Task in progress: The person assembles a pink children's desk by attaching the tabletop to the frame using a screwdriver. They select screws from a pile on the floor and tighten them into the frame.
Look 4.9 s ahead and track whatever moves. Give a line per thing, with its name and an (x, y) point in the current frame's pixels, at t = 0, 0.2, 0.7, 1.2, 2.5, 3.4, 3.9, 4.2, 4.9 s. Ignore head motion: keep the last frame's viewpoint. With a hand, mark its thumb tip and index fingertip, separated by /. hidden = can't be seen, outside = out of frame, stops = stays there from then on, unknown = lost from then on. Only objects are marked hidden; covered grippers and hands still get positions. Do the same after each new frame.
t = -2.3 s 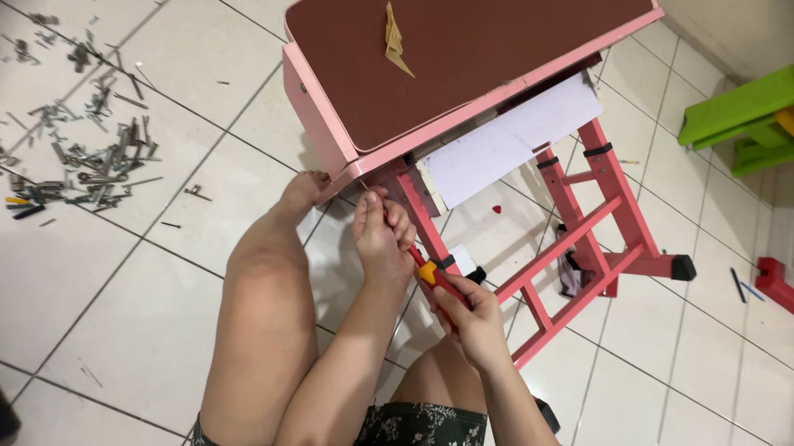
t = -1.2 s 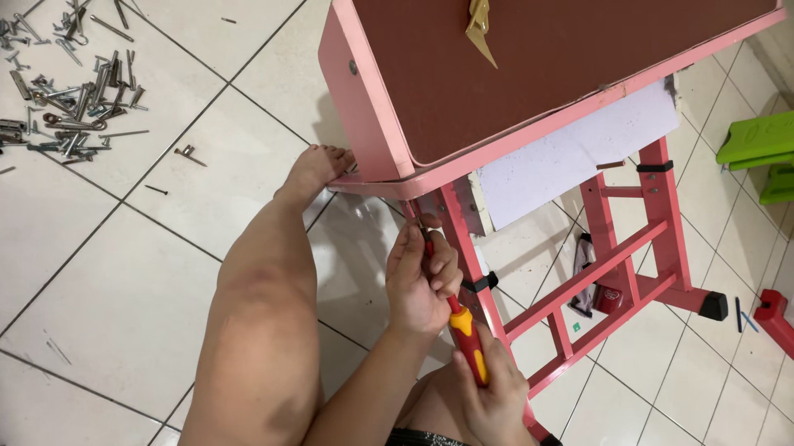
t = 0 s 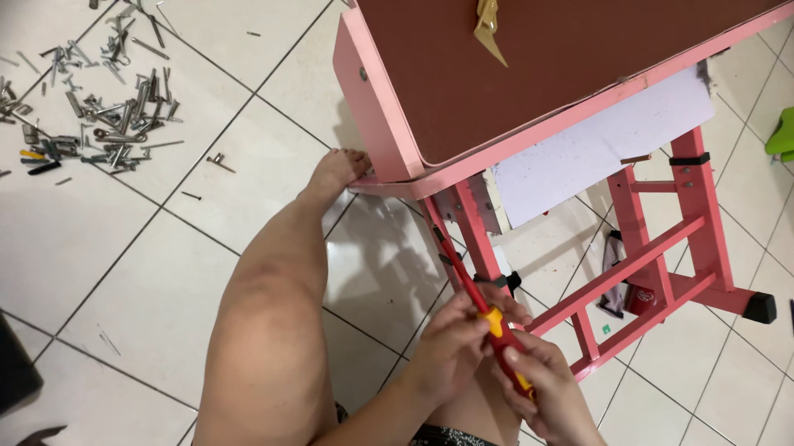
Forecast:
red and yellow screwdriver: (491, 321) (495, 323) (483, 322) (483, 321) (480, 328) (484, 324) (476, 315) (479, 326) (485, 324)
left hand: (477, 309)/(498, 290) (488, 327)/(504, 305) (496, 328)/(494, 308) (510, 276)/(489, 301) (517, 311)/(501, 314) (519, 284)/(501, 299) (509, 268)/(497, 293) (511, 311)/(494, 317) (515, 294)/(488, 317)
right hand: (509, 349)/(490, 349) (519, 344)/(494, 356) (483, 358)/(491, 349) (482, 359)/(488, 343) (480, 381)/(477, 354) (481, 373)/(491, 358) (472, 352)/(484, 334) (480, 386)/(481, 366) (491, 384)/(492, 365)

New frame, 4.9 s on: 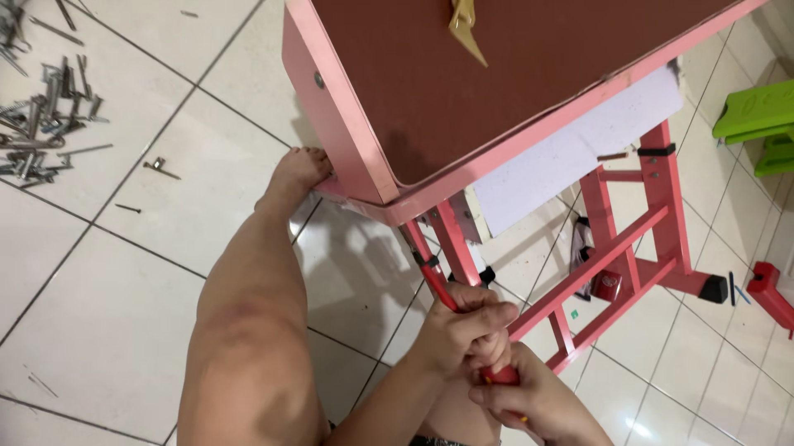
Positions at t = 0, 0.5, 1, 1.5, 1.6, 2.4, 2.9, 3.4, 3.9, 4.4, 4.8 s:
left hand: (502, 309)/(475, 334) (502, 305)/(494, 322) (498, 278)/(486, 305) (491, 264)/(483, 304) (488, 266)/(478, 305) (478, 269)/(472, 308) (468, 269)/(474, 301) (477, 258)/(478, 299) (477, 292)/(471, 317) (495, 283)/(485, 313) (495, 285)/(483, 316)
right hand: (479, 395)/(479, 375) (475, 389)/(471, 365) (471, 364)/(479, 353) (470, 360)/(484, 343) (464, 368)/(473, 354) (472, 380)/(490, 354) (480, 393)/(478, 377) (476, 366)/(486, 346) (479, 391)/(476, 379) (474, 380)/(475, 355) (472, 379)/(476, 358)

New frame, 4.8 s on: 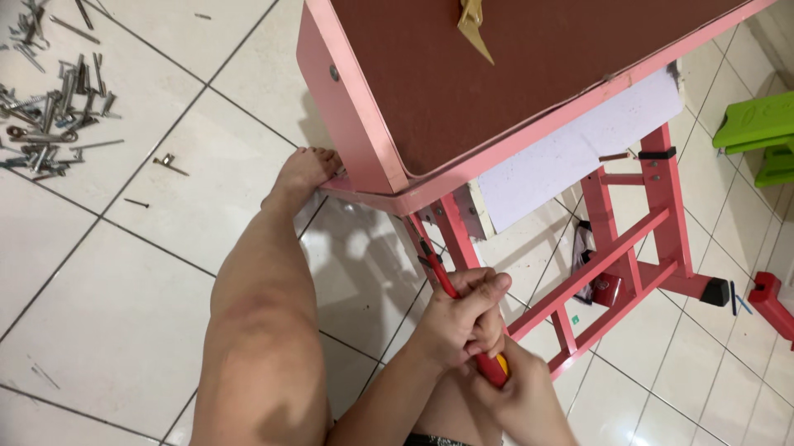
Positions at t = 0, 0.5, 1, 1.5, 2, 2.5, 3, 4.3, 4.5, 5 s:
red and yellow screwdriver: (475, 336) (466, 332) (471, 338) (473, 329) (471, 334) (480, 333) (475, 315) (523, 399) (525, 401) (529, 382)
left hand: (501, 280)/(488, 310) (488, 277)/(476, 309) (490, 272)/(479, 301) (510, 299)/(490, 293) (507, 303)/(500, 291) (514, 298)/(505, 285) (478, 268)/(466, 244) (408, 116)/(351, 38) (389, 84)/(329, 21) (371, 62)/(337, 64)
right hand: (475, 376)/(479, 355) (475, 393)/(468, 364) (477, 400)/(481, 383) (474, 359)/(486, 342) (479, 383)/(475, 354) (484, 379)/(486, 359) (476, 366)/(472, 336) (510, 418)/(513, 387) (503, 411)/(510, 399) (509, 401)/(518, 391)

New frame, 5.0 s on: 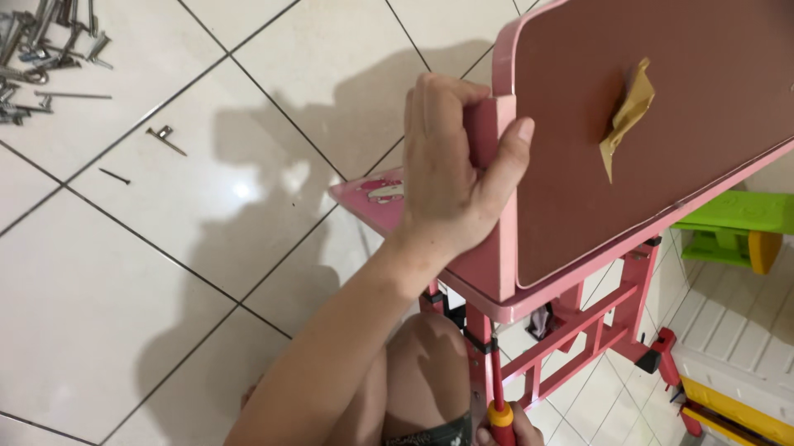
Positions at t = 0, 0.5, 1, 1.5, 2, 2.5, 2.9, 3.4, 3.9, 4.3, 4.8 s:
red and yellow screwdriver: (500, 414) (488, 392) (485, 377) (501, 399) (511, 401) (504, 387) (502, 380) (501, 385) (504, 383) (508, 387) (503, 393)
left hand: (523, 127)/(476, 113) (526, 139)/(496, 132) (505, 127)/(483, 105) (507, 123)/(486, 99) (505, 124)/(487, 101) (502, 123)/(478, 89) (506, 124)/(482, 102) (509, 119)/(485, 101) (500, 116)/(475, 88) (507, 127)/(482, 109) (492, 121)/(468, 95)
right hand: (480, 430)/(489, 421) (475, 406)/(484, 379) (469, 402)/(475, 389) (501, 436)/(485, 420) outside/(499, 416) (488, 417)/(511, 391) (481, 406)/(496, 378) (494, 430)/(481, 401) (497, 440)/(498, 401) (505, 424)/(494, 395) (517, 445)/(489, 399)

